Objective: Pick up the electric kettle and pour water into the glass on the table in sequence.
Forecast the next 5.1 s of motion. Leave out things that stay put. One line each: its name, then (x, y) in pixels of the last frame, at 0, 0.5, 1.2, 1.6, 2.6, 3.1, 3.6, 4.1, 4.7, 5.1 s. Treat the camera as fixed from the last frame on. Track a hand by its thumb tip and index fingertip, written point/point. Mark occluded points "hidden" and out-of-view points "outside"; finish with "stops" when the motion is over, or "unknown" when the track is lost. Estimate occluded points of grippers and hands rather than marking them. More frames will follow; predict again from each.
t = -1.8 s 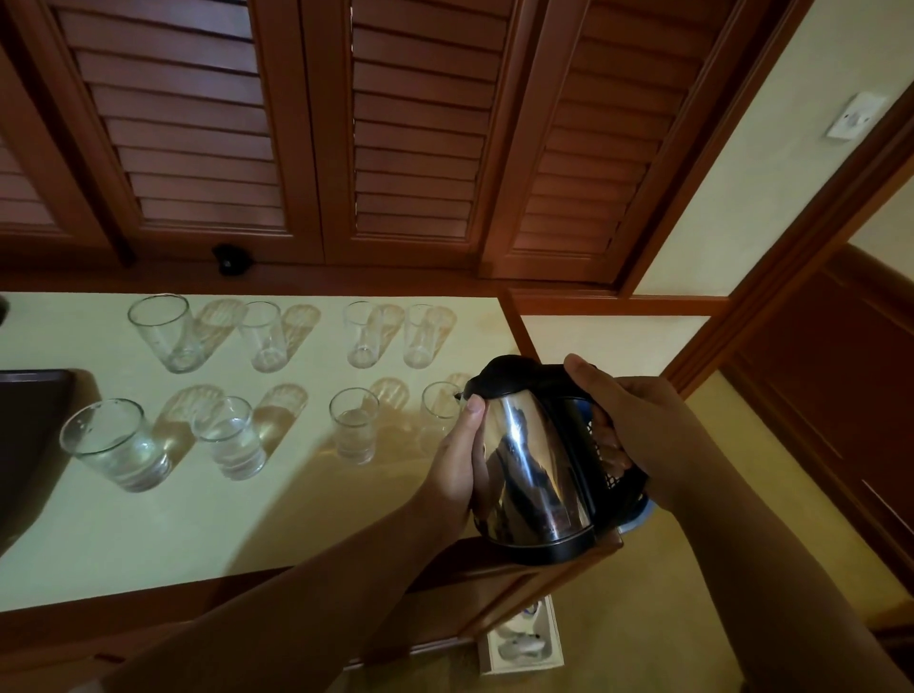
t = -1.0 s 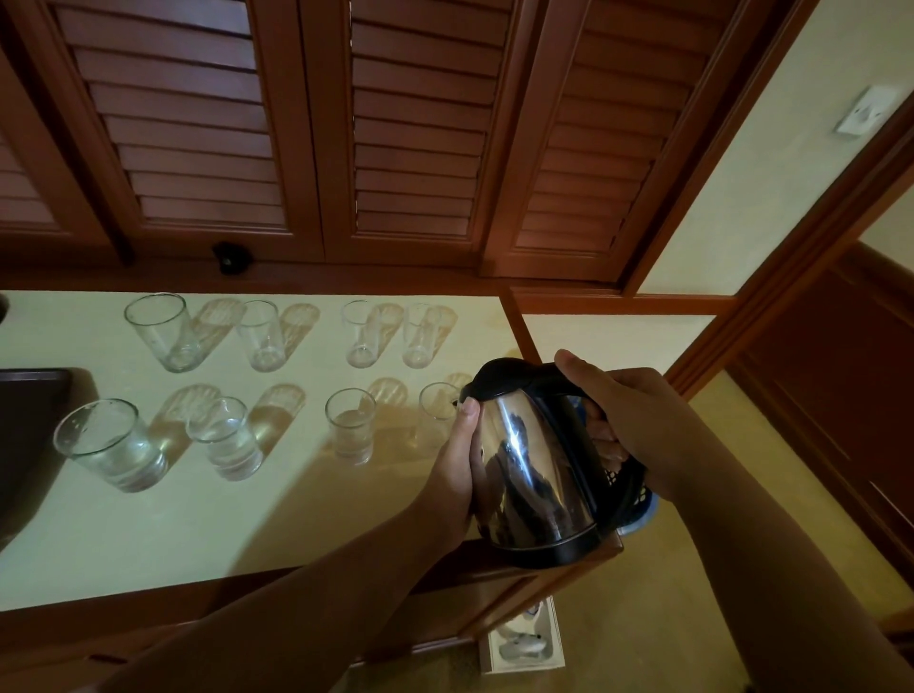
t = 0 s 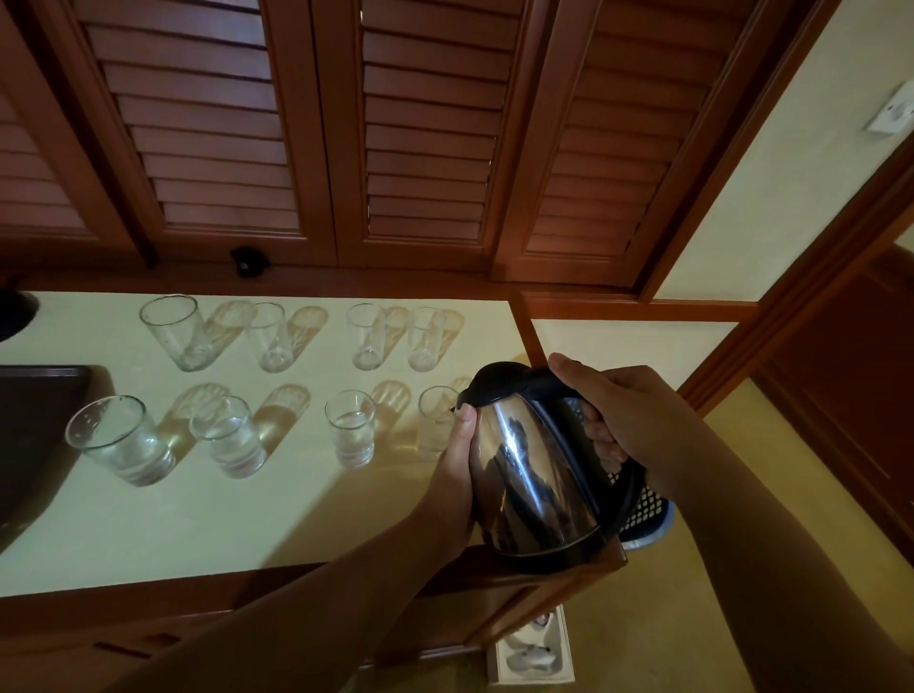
stainless steel electric kettle: (534, 467) (546, 469) (567, 372) (530, 320) (504, 316) (503, 315) (506, 314) (504, 310) (504, 302) (482, 292)
left hand: (470, 407)/(519, 413) (499, 406)/(532, 415) (545, 319)/(533, 338) (508, 282)/(515, 312) (462, 275)/(496, 309) (465, 272)/(502, 302) (462, 266)/(501, 302) (461, 271)/(493, 307) (460, 253)/(494, 287) (431, 242)/(467, 279)
right hand: (552, 360)/(590, 416) (597, 378)/(620, 436) (644, 305)/(659, 351) (582, 258)/(591, 284) (518, 250)/(536, 269) (513, 249)/(526, 267) (515, 245)/(528, 267) (510, 241)/(516, 260) (521, 232)/(540, 254) (490, 206)/(501, 236)

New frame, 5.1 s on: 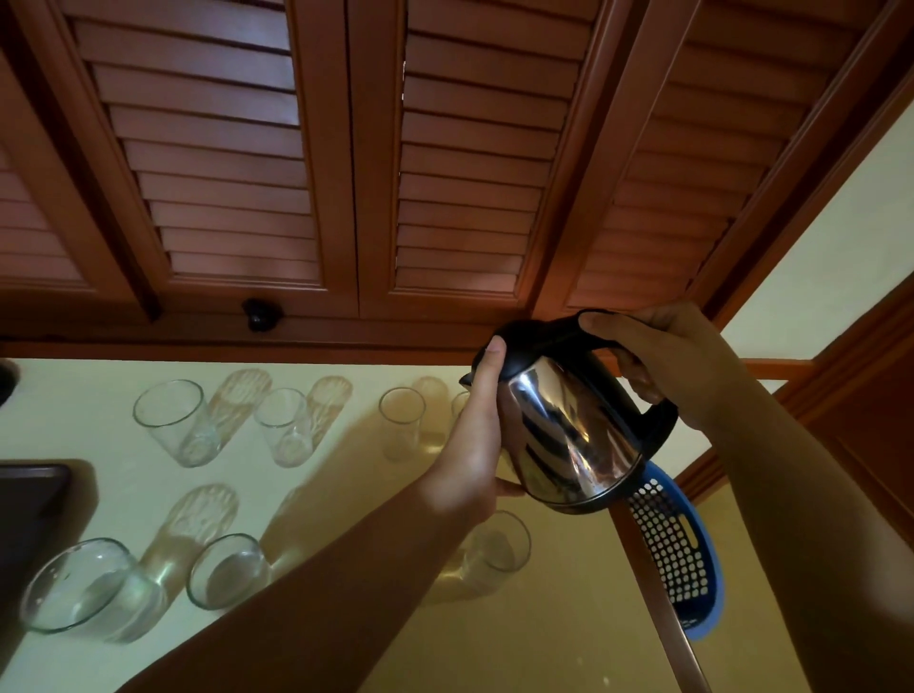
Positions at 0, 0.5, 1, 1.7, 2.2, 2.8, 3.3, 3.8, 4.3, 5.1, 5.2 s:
stainless steel electric kettle: (566, 416) (526, 402) (523, 402) (524, 402) (520, 408) (527, 413) (449, 406) (361, 398) (352, 400) (365, 399) (366, 400)
left hand: (499, 345)/(534, 381) (456, 341)/(491, 383) (449, 343)/(480, 381) (447, 340)/(485, 378) (438, 338)/(483, 381) (465, 331)/(490, 363) (387, 336)/(434, 374) (295, 342)/(344, 363) (294, 356)/(336, 385) (297, 349)/(363, 380) (299, 351)/(363, 381)
right hand: (584, 314)/(604, 358) (522, 298)/(562, 337) (512, 298)/(539, 335) (509, 293)/(531, 330) (496, 298)/(515, 334) (534, 303)/(550, 352) (444, 276)/(463, 324) (346, 274)/(352, 322) (305, 279)/(334, 324) stops

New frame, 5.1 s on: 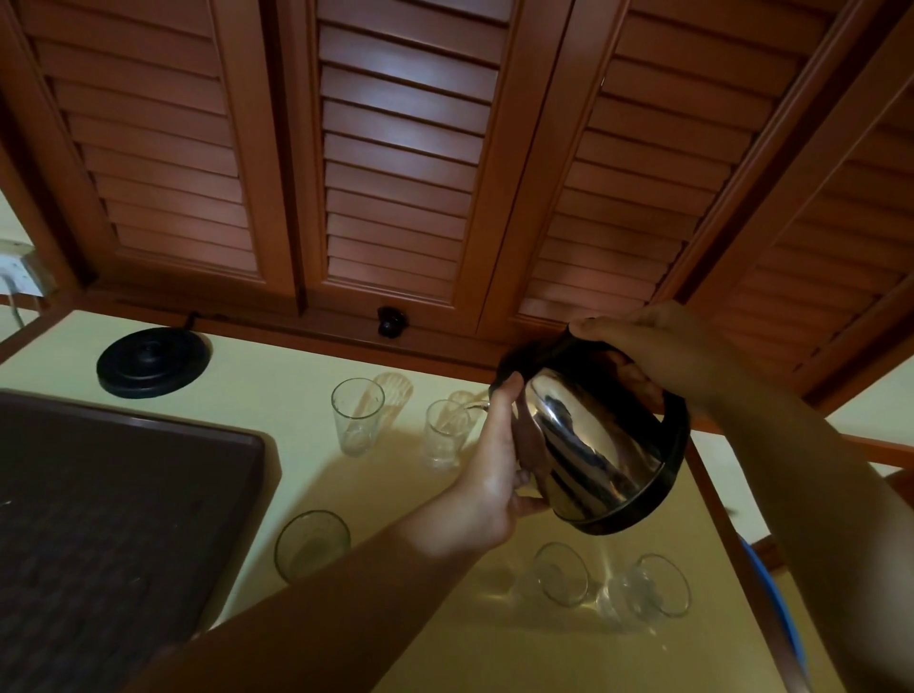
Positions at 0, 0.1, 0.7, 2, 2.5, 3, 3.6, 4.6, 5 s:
stainless steel electric kettle: (588, 433) (590, 434) (588, 437) (464, 411) (448, 408) (438, 401) (432, 395) (440, 417) (417, 423)
left hand: (518, 376)/(555, 409) (520, 378)/(555, 411) (520, 379)/(550, 408) (405, 356)/(439, 383) (392, 358)/(432, 400) (368, 347)/(425, 386) (355, 343)/(420, 379) (370, 348)/(417, 398) (412, 369)/(427, 404)
right hand: (567, 319)/(600, 366) (567, 321)/(600, 371) (580, 326)/(613, 372) (459, 294)/(487, 342) (420, 292)/(451, 332) (393, 290)/(435, 316) (383, 282)/(426, 308) (421, 297)/(451, 339) (475, 306)/(490, 360)

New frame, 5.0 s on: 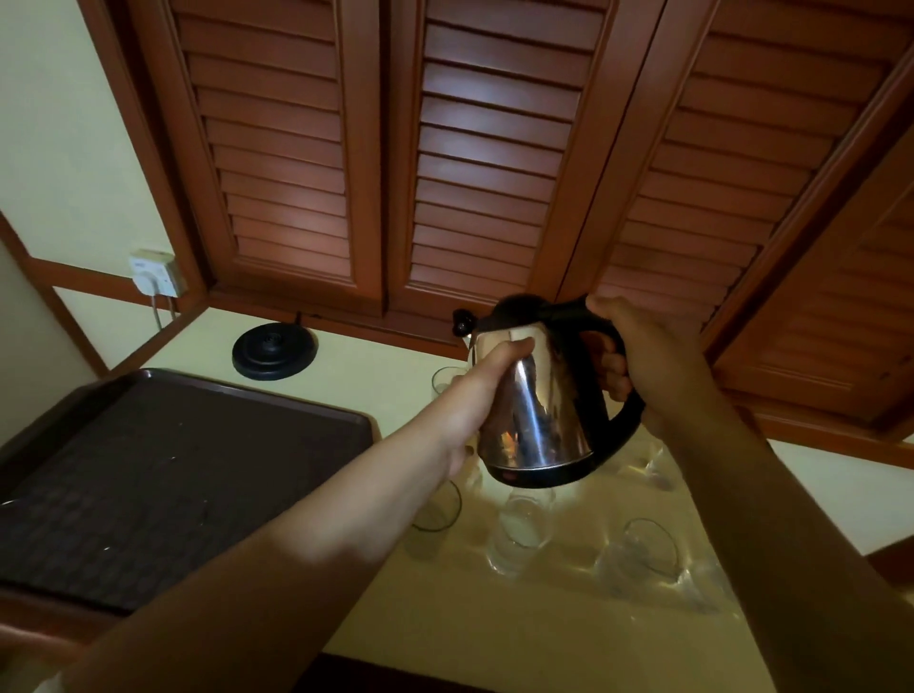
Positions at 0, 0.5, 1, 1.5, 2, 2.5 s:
stainless steel electric kettle: (533, 393) (456, 329) (266, 264) (251, 286) (261, 303) (253, 303)
left hand: (530, 347)/(538, 380) (431, 249)/(438, 267) (250, 217)/(263, 220) (244, 261)/(236, 256) (245, 297)/(244, 269) (240, 297)/(241, 279)
right hand: (589, 294)/(599, 340) (539, 259)/(528, 316) (353, 222)/(344, 266) (338, 256)/(318, 284) (351, 284)/(334, 298) (350, 284)/(319, 298)

